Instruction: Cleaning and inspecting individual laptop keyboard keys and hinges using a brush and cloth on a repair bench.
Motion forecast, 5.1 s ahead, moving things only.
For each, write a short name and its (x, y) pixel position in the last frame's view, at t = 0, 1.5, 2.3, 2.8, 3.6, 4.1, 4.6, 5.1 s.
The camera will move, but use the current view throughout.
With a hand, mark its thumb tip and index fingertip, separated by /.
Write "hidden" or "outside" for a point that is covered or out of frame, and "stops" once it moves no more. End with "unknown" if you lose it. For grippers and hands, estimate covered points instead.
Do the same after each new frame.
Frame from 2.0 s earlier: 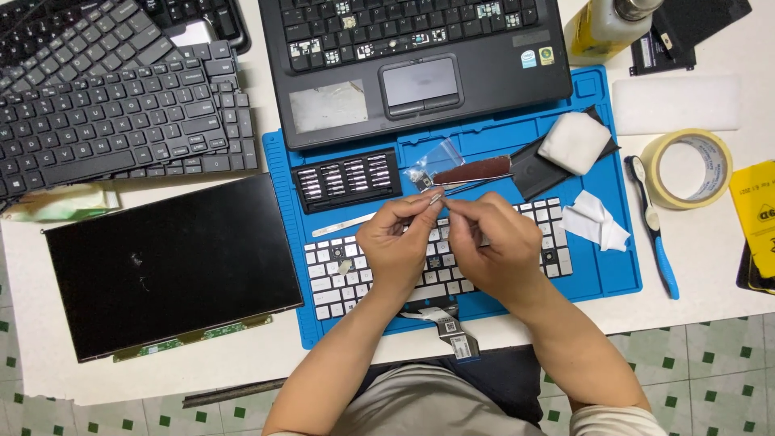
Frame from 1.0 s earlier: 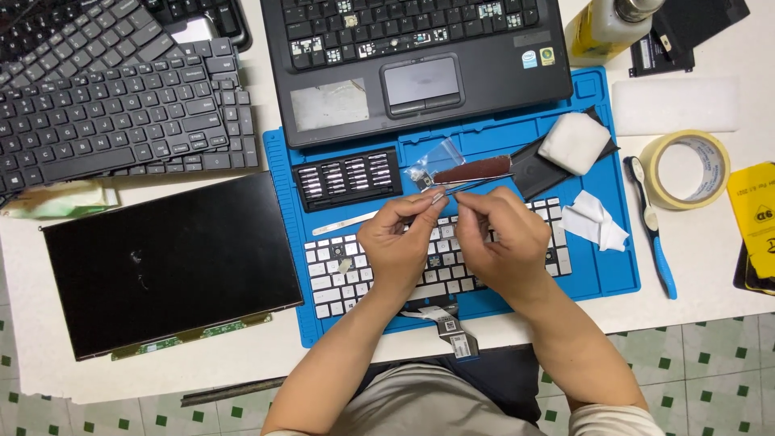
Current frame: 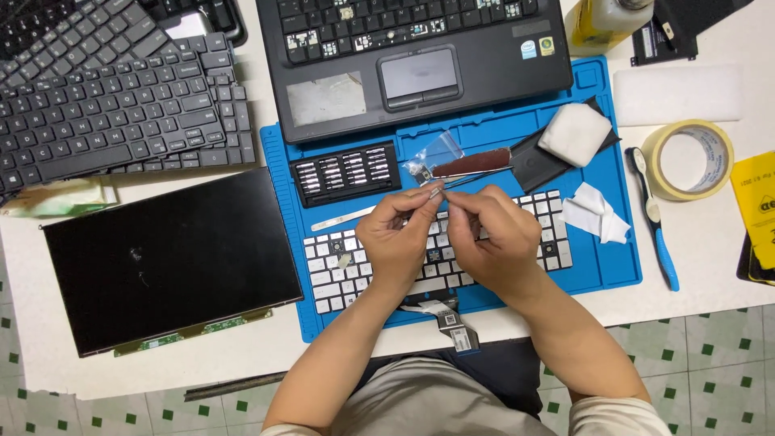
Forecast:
right hand: (458, 201)/(447, 196) (452, 206)/(440, 201) (463, 203)/(449, 198) (457, 204)/(446, 199) (451, 208)/(440, 203) (481, 194)/(472, 190) (460, 199)/(450, 196) (462, 200)/(450, 197)

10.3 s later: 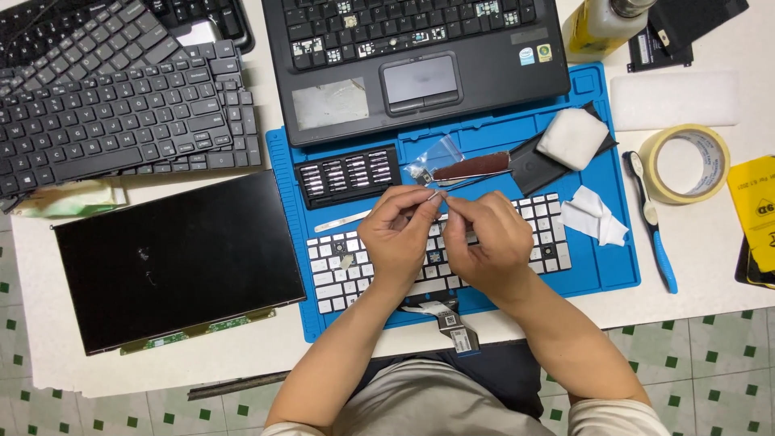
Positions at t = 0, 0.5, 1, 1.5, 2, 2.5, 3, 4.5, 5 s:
small thin metal pick: hidden hidden hidden hidden hidden (459, 198) (447, 198) stops
right hand: (456, 207)/(443, 201) (454, 208)/(442, 204) (457, 207)/(444, 203) (460, 207)/(443, 203) (457, 211)/(443, 207) (469, 203)/(461, 199) (463, 202)/(449, 198) (455, 209)/(440, 205) (460, 208)/(444, 204)

